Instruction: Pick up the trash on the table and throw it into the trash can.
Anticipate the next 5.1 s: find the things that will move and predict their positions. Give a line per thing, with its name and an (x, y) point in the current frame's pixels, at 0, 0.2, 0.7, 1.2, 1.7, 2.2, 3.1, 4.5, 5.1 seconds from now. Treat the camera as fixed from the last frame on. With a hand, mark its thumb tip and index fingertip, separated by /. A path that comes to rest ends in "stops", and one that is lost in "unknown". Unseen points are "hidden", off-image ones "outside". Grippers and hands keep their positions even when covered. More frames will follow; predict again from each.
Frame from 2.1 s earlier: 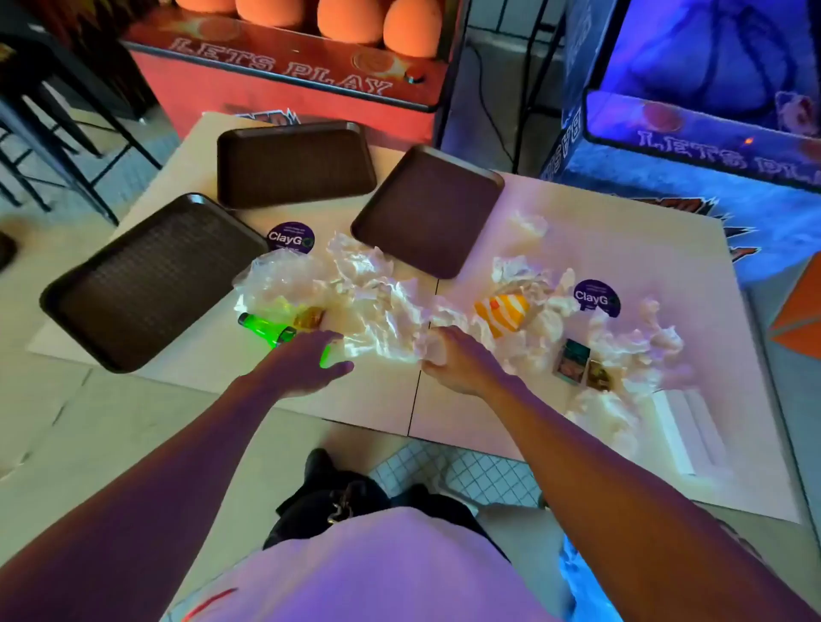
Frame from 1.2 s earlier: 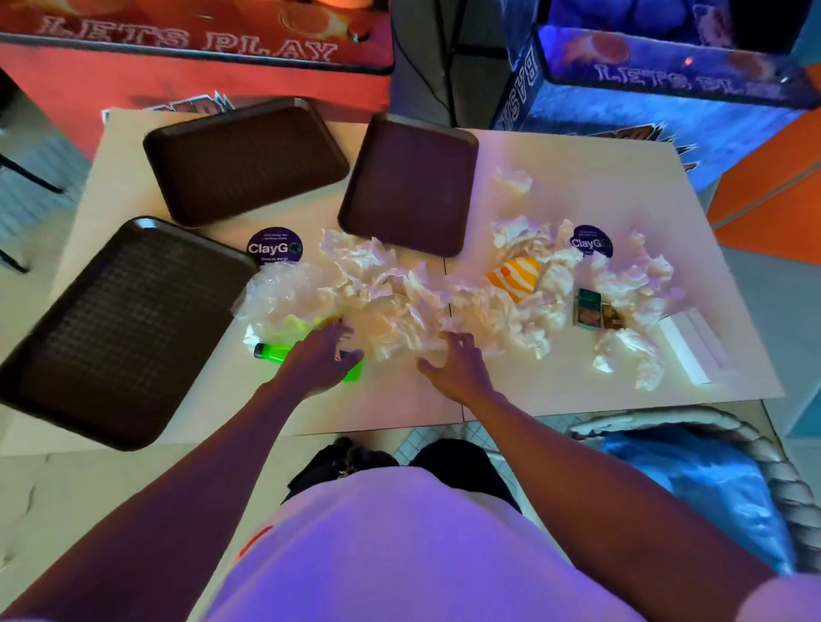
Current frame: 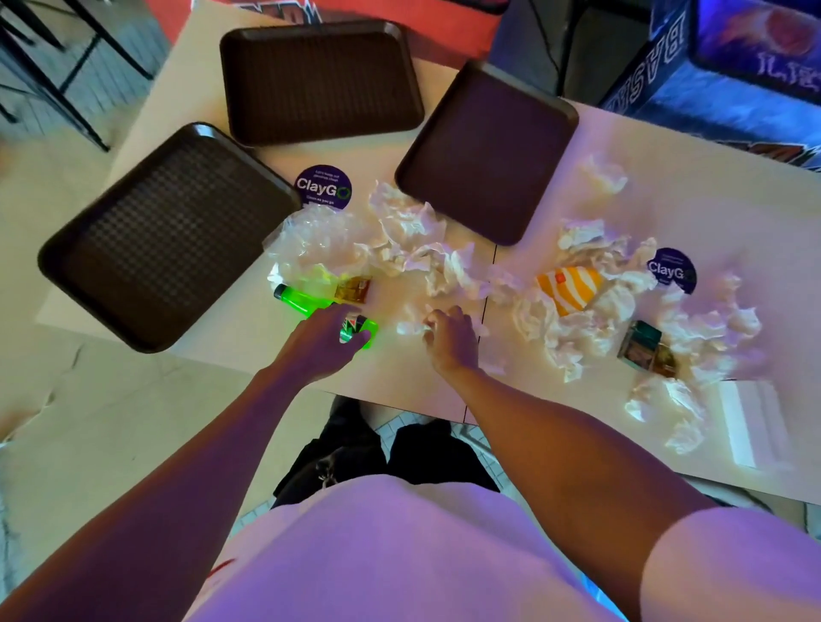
small brown sauce packet: (351, 290) (351, 290) (351, 290) (351, 290) (357, 283) (374, 272) (555, 437) outside hidden
crumpled white tissue: (418, 322) (429, 313) (459, 323) (447, 327) (443, 336) (450, 336) (588, 461) outside outside
left hand: (367, 334)/(360, 313) (363, 330)/(355, 312) (361, 302)/(357, 284) (346, 290)/(352, 264) (353, 293)/(358, 265) (367, 281)/(373, 266) (546, 447)/(554, 439) outside outside
right hand: (433, 331)/(432, 321) (443, 324)/(442, 314) (469, 311)/(473, 305) (448, 309)/(454, 303) (444, 310)/(450, 304) (455, 318)/(459, 312) (644, 547)/(643, 536) outside outside

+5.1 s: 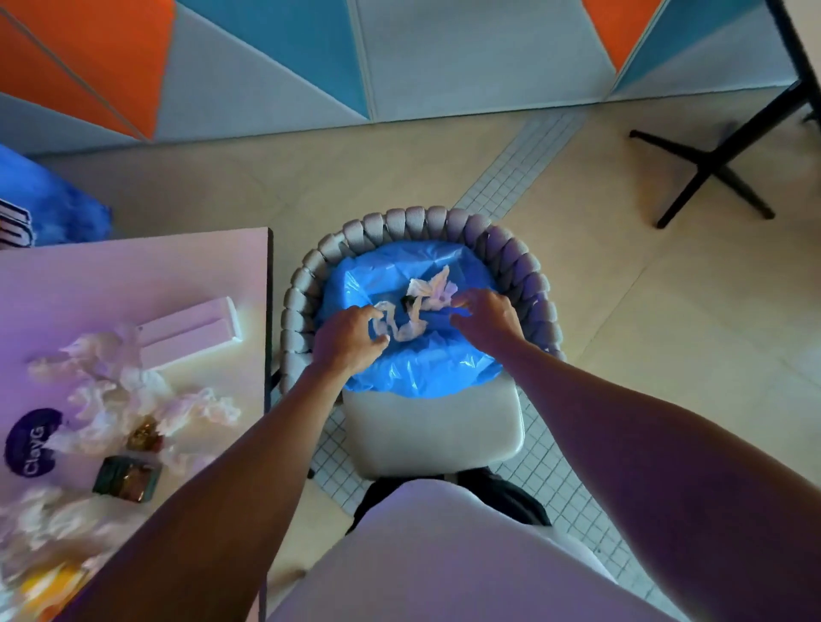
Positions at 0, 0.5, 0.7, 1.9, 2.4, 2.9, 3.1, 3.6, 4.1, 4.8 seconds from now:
left hand: (391, 335)/(382, 312) (359, 498)/(323, 461) (310, 602)/(266, 576) outside outside outside outside outside outside outside
right hand: (453, 317)/(452, 305) (430, 417)/(429, 394) (383, 477)/(376, 446) outside outside outside outside outside outside outside

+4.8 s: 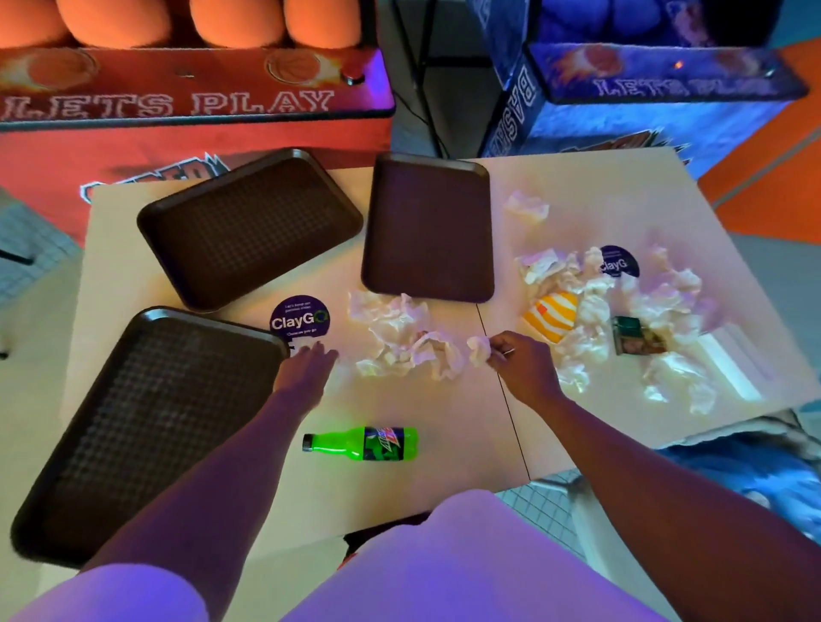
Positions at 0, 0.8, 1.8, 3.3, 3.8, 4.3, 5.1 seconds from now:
crumpled clear plastic wrap: (312, 351) (375, 314) (633, 370) (807, 505) (780, 510) (773, 513) (773, 513)
long crumpled white tissue: (481, 350) (559, 330) outside outside outside outside outside
left hand: (315, 376)/(334, 350) (410, 337)/(432, 318) (676, 397)/(702, 387) outside outside outside (688, 470)/(681, 450)
right hand: (485, 355)/(488, 349) (568, 332)/(572, 325) outside outside outside outside (799, 489)/(791, 474)

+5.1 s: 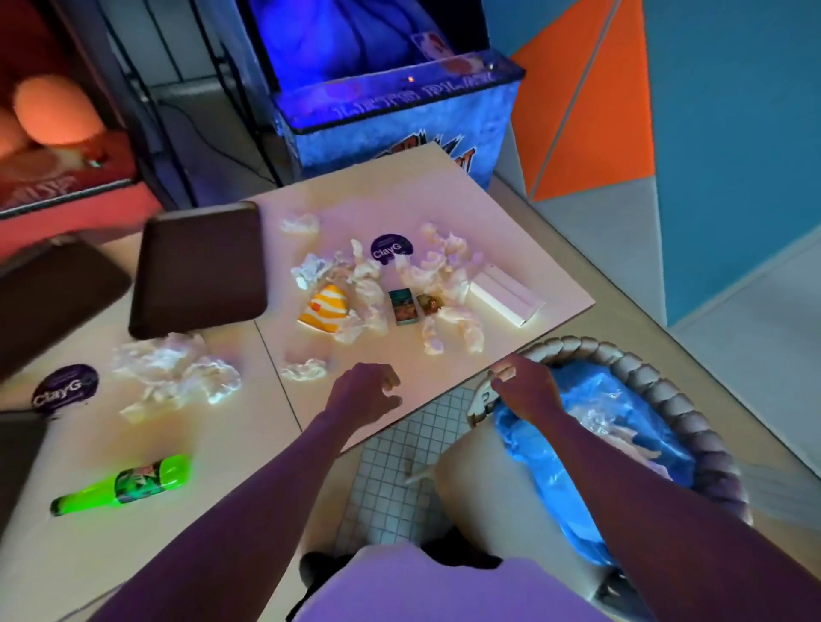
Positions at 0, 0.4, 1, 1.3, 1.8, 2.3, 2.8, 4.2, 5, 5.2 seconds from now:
small white tissue scrap: (304, 371) (304, 371) (304, 371) (295, 373) (299, 375) (304, 370) (309, 397) (383, 382) (594, 444) (628, 459)
crumpled white tissue: (159, 357) (159, 357) (159, 357) (159, 357) (159, 357) (159, 357) (167, 348) (224, 302) (544, 381) (593, 391)
left hand: (400, 401)/(396, 386) (272, 412)/(267, 398) (169, 424)/(161, 414) (182, 416)/(169, 410) (182, 431)/(169, 428) (129, 391)/(123, 385) (150, 347)/(132, 335) (224, 308)/(228, 299) (539, 377)/(543, 369) (583, 387)/(586, 380)
right hand: (497, 383)/(494, 374) (394, 371)/(395, 363) (284, 374)/(288, 352) (290, 386)/(278, 356) (300, 369)/(296, 358) (289, 362)/(292, 356) (290, 392)/(291, 385) (376, 376)/(376, 369) (617, 440)/(630, 447) (651, 455)/(659, 463)

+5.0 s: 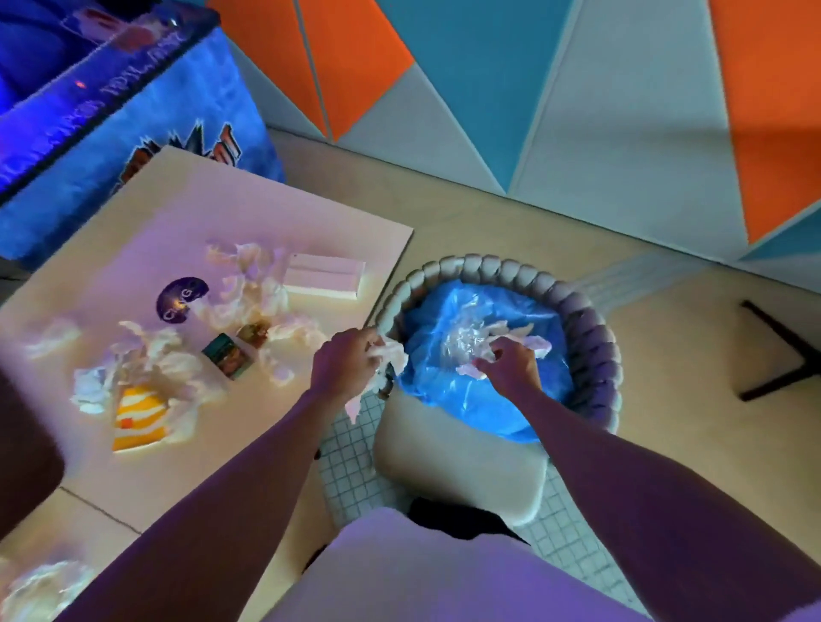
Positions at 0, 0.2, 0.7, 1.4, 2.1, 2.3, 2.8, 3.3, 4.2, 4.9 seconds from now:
small white tissue scrap: (473, 368) (509, 357) (544, 336) hidden hidden hidden hidden hidden hidden hidden
crumpled white tissue: (382, 362) (423, 345) (483, 323) (484, 332) (485, 341) stops
left hand: (379, 357)/(380, 346) (425, 337)/(426, 328) (494, 319)/(488, 293) (390, 355)/(385, 348) (151, 535)/(148, 529) (76, 620)/(77, 613) outside outside outside outside
right hand: (480, 362)/(492, 363) (512, 355)/(522, 356) (540, 335)/(551, 336) (480, 348)/(482, 340) (264, 447)/(263, 430) (192, 495)/(189, 477) outside/(35, 600) outside (30, 609)/(22, 603) (10, 613)/(7, 599)

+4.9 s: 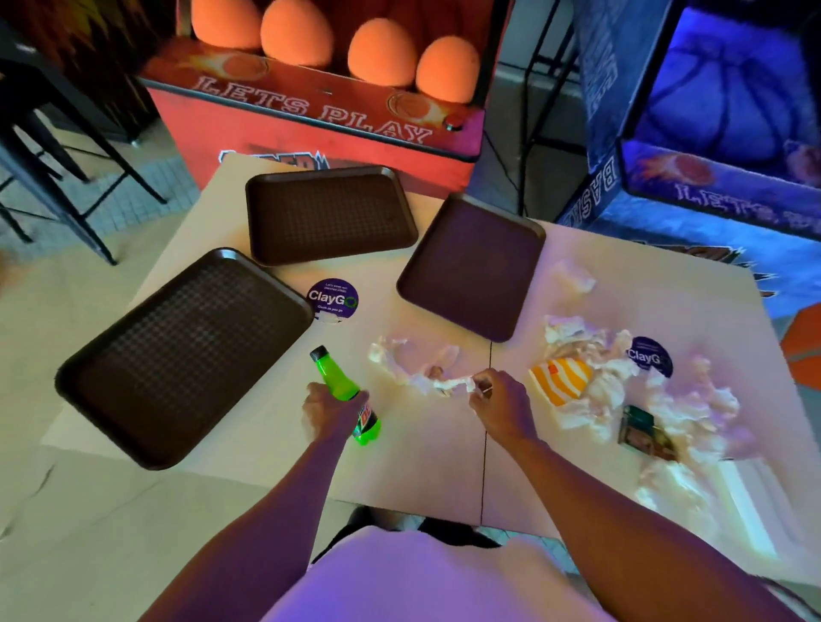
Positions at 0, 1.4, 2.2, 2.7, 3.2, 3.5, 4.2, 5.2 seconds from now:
green soda bottle: (346, 396) (713, 573) outside outside outside stops
twisted white tissue: (449, 383) outside outside outside outside outside outside hidden
left hand: (368, 394)/(331, 398) outside/(786, 603) outside outside outside outside (574, 500)/(577, 502) (406, 394)/(368, 347)
right hand: (472, 392)/(476, 384) outside outside outside outside outside (690, 587)/(684, 579) (458, 435)/(477, 403)

